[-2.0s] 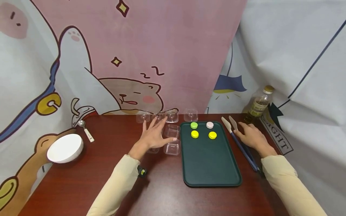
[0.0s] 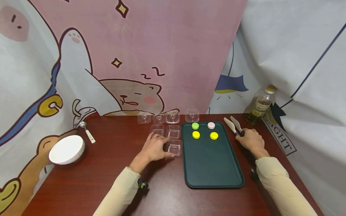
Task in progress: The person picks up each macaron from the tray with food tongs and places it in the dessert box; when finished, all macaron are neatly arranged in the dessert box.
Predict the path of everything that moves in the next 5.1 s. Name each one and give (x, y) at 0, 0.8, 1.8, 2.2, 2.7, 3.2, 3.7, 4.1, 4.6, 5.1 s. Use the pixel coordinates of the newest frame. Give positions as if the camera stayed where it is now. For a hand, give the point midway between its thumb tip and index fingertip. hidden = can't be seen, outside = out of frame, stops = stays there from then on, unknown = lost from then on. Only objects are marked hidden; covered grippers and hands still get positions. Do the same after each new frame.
food tongs with blue handles and cream tips: (239, 132) (240, 128) (230, 134) (228, 135) (228, 135) (226, 136) (215, 142) (206, 146) (197, 152) (197, 153)
pale pink macaron: (211, 125) (211, 125) (211, 125) (211, 125) (212, 125) (208, 126) (195, 131) (184, 137) (176, 145) (176, 146)
right hand: (244, 134) (246, 131) (236, 136) (234, 136) (234, 137) (232, 138) (221, 144) (212, 149) (204, 154) (203, 155)

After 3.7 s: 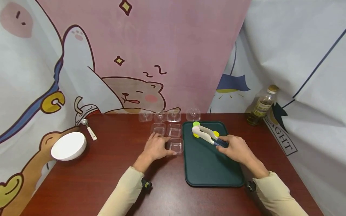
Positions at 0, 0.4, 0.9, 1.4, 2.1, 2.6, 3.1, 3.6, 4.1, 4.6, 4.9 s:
food tongs with blue handles and cream tips: (216, 141) (207, 145) (198, 151) (198, 152) (198, 152) (198, 152) (204, 148) (213, 143) (220, 141) stops
pale pink macaron: (196, 130) (185, 135) (177, 144) stops
left hand: (177, 145) (177, 145) (177, 146) (177, 146) (177, 146) (177, 145) (175, 145) (163, 143) (156, 143) stops
right hand: (222, 143) (213, 148) (205, 153) (204, 154) (204, 154) (205, 154) (210, 150) (219, 145) (227, 143) stops

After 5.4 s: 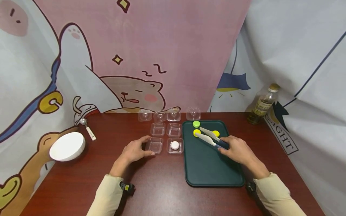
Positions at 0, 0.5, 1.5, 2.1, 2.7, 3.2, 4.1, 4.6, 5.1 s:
food tongs with blue handles and cream tips: (217, 142) (216, 143) (209, 143) (194, 147) (183, 152) (180, 151) (176, 151) (179, 150) (197, 142)
yellow macaron: (197, 133) (197, 132) (187, 132) (172, 137) (161, 145) (159, 145) stops
right hand: (224, 144) (223, 145) (216, 146) (200, 150) (190, 154) (186, 153) (182, 152) (185, 151) (203, 144)

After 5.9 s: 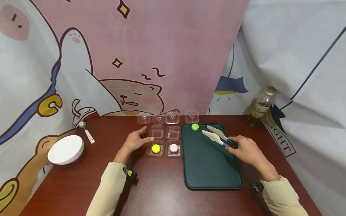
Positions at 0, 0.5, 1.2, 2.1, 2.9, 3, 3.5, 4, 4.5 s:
food tongs with blue handles and cream tips: (225, 142) (233, 145) (233, 147) (232, 147) (229, 144) (228, 143) (219, 141) (209, 137) (200, 135)
yellow macaron: (213, 138) (213, 138) (213, 138) (214, 136) (210, 133) (209, 132) (199, 131) (189, 127) (181, 127)
right hand: (231, 144) (240, 147) (239, 150) (239, 149) (236, 147) (235, 146) (225, 143) (214, 138) (206, 136)

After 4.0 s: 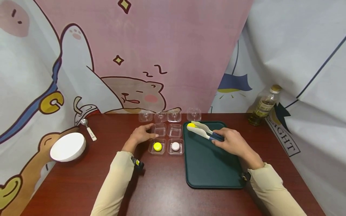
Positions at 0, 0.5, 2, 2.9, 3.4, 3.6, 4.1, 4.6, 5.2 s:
food tongs with blue handles and cream tips: (211, 136) (203, 134) (179, 133) (176, 132) (175, 132) (175, 133) (181, 131) (193, 129) (210, 127)
yellow macaron: (191, 126) (183, 125) (162, 128) (160, 129) stops
right hand: (217, 137) (208, 135) (185, 134) (181, 135) (180, 134) (180, 135) (185, 132) (198, 130) (216, 129)

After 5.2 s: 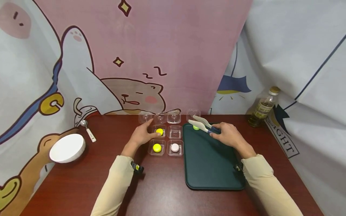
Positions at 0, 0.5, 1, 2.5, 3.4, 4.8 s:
food tongs with blue handles and cream tips: (209, 128) (216, 131) (214, 134) (213, 134) (208, 133) (194, 137)
green macaron: (196, 127) (196, 127) (196, 127) (197, 126) (190, 125) (176, 131)
left hand: (159, 126) (170, 127) (176, 130) stops
right hand: (215, 130) (222, 133) (220, 135) (220, 135) (213, 135) (199, 138)

